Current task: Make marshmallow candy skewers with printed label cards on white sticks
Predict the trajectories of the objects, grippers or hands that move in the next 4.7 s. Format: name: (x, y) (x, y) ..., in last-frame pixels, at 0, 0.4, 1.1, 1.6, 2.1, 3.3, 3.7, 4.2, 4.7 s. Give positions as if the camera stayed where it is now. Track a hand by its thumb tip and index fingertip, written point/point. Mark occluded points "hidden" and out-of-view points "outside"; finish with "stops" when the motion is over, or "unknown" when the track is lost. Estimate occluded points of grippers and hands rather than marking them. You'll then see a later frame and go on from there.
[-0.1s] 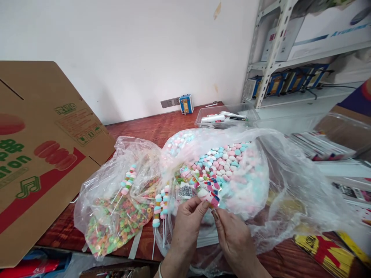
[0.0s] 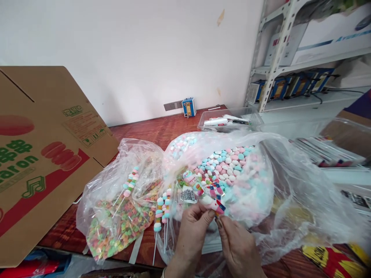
marshmallow skewer in printed wrapper: (199, 191) (198, 189) (201, 188) (196, 189) (170, 220) (218, 204) (217, 204) (217, 204) (253, 219)
left hand: (216, 211)/(218, 212) (213, 208)/(213, 206) (210, 209)/(211, 208) (207, 209)/(207, 207) (198, 259)/(200, 266) (223, 226)/(224, 230) (223, 225)/(224, 229) (224, 225)/(224, 226) (229, 231)/(236, 240)
right hand: (221, 226)/(216, 220) (218, 222)/(213, 217) (211, 208)/(210, 215) (209, 213)/(207, 220) outside (290, 248)/(284, 248) (286, 243)/(286, 249) (296, 251)/(293, 255) (233, 237)/(233, 247)

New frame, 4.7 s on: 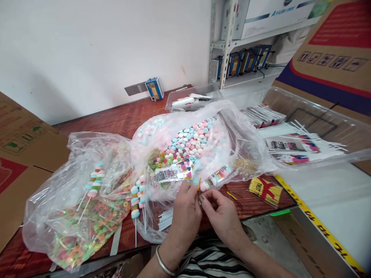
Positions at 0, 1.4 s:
marshmallow skewer in printed wrapper: (214, 178) (207, 169)
left hand: (197, 194)/(203, 199) (198, 190)/(201, 185)
right hand: (200, 198)/(201, 205) (204, 188)/(200, 193)

